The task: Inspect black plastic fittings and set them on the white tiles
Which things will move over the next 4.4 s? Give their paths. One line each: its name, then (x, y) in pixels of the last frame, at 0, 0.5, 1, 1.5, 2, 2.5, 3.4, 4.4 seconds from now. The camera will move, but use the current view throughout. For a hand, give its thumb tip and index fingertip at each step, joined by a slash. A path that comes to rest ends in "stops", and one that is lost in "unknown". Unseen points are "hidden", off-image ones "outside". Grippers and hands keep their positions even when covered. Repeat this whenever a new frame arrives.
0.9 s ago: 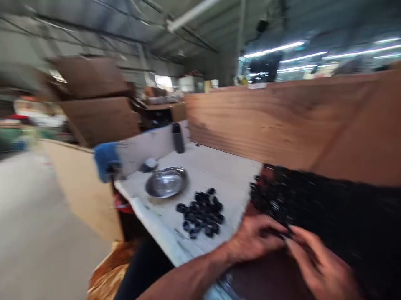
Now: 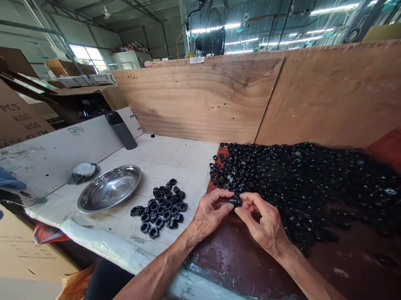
black plastic fitting: (234, 201) (236, 206) (214, 198) (195, 191) stops
black plastic fitting: hidden hidden hidden (232, 210) (241, 217) (240, 206) (245, 207) (247, 208)
left hand: (235, 204)/(234, 196) (235, 210)/(240, 201) (195, 202)/(199, 204) (232, 213)/(233, 209) (241, 221)/(243, 213) (242, 211)/(241, 202) (244, 213)/(239, 212) (242, 216)/(239, 206)
right hand: (239, 207)/(241, 213) (238, 202)/(239, 210) (252, 212)/(253, 215) (277, 233)/(285, 233) (262, 217)/(262, 217) (259, 207)/(257, 206) (250, 213)/(251, 207) (255, 213)/(250, 208)

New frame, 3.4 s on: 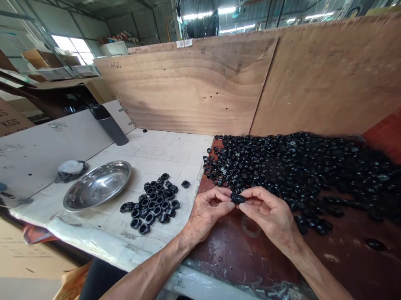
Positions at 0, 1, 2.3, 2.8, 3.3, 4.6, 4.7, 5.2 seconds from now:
left hand: (234, 205)/(230, 204) (233, 208)/(231, 198) (240, 210)/(236, 203) (239, 210)/(238, 201) (238, 213)/(239, 203) (236, 205)/(236, 198) stops
right hand: (241, 204)/(242, 198) (246, 204)/(241, 199) (242, 205)/(239, 204) (242, 201)/(241, 192) (243, 199)/(248, 216) (241, 202)/(241, 204) stops

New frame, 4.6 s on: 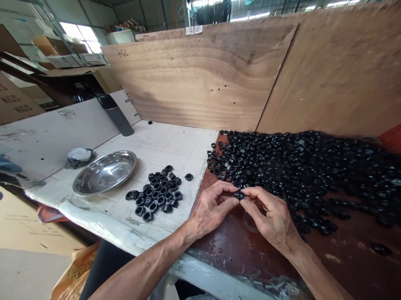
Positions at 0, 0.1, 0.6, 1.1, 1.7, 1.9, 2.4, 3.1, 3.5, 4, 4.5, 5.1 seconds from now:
black plastic fitting: hidden hidden hidden hidden hidden hidden hidden (227, 194) (225, 196) (226, 187) stops
left hand: (239, 200)/(239, 193) (240, 200)/(240, 193) (240, 200)/(239, 193) (241, 201)/(240, 194) (191, 191)/(194, 195) (199, 190)/(200, 195) (243, 205)/(242, 190) (226, 200)/(227, 191) (225, 204)/(228, 192) (229, 193)/(223, 183) (229, 196)/(228, 186) (228, 192)/(227, 184)
right hand: (244, 198)/(244, 200) (245, 197)/(244, 201) (243, 198)/(243, 200) (242, 198)/(242, 197) (267, 198)/(270, 204) (258, 203)/(256, 204) (271, 222)/(283, 213) (244, 197)/(245, 191) (237, 192)/(241, 193) (231, 188)/(233, 189) (232, 186)/(231, 184) (231, 187)/(232, 187)

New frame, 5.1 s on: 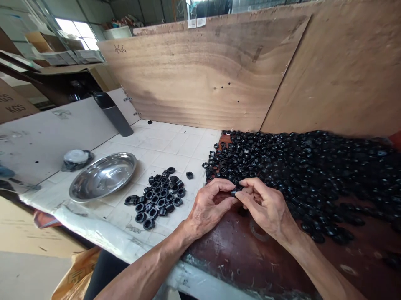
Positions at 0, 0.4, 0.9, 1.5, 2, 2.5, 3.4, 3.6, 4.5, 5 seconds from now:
black plastic fitting: (236, 192) (236, 194) (236, 193) (233, 191) (239, 205) (231, 244) stops
left hand: (236, 199)/(235, 190) (234, 200)/(239, 192) (236, 200)/(236, 191) (234, 196)/(234, 188) (236, 209)/(240, 202) (244, 217)/(237, 204) (232, 204)/(235, 194) (237, 204)/(234, 190) (242, 205)/(237, 194) (241, 204)/(236, 193)
right hand: (239, 194)/(240, 192) (238, 188)/(240, 202) (243, 189)/(245, 207) (238, 195)/(238, 195) (240, 192)/(243, 204) (252, 212)/(252, 212) (241, 195)/(242, 194) (239, 197)/(239, 194) (242, 191)/(241, 194) (242, 190)/(240, 193)

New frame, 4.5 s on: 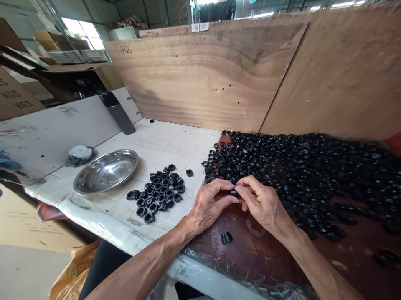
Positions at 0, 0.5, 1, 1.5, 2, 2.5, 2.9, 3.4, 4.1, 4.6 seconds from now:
black plastic fitting: (234, 192) (234, 190) (233, 190) (232, 189) (234, 202) (223, 225) stops
left hand: (238, 201)/(234, 190) (238, 199)/(233, 190) (235, 197)/(231, 187) (235, 196)/(231, 187) (234, 209)/(234, 202) (233, 196)/(236, 185) (227, 194)/(232, 187) (234, 199)/(232, 187) (235, 194)/(232, 185) (235, 192)/(230, 185)
right hand: (239, 188)/(238, 190) (239, 186)/(237, 190) (240, 187)/(245, 204) (237, 192)/(236, 193) (237, 197)/(241, 208) (255, 199)/(251, 196) (244, 195)/(240, 191) (237, 191)/(234, 186) (243, 191)/(239, 180) (240, 188)/(243, 190)

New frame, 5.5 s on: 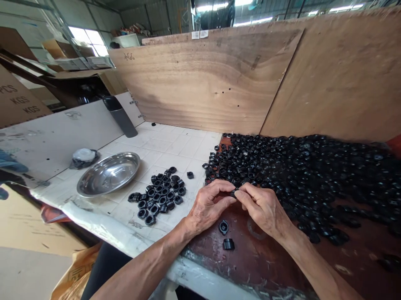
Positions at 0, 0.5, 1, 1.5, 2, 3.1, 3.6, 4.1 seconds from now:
left hand: (235, 199)/(235, 191) (236, 198)/(236, 189) (235, 195)/(234, 188) (235, 195)/(235, 188) (238, 196)/(235, 189) (232, 200)/(234, 193) (207, 190)/(202, 185) (223, 192)/(226, 185)
right hand: (238, 191)/(242, 205) (239, 191)/(237, 193) (238, 190)/(234, 189) (237, 188)/(238, 197) (238, 189)/(238, 193) (234, 191)/(236, 203) (256, 195)/(262, 202) (253, 204)/(252, 201)

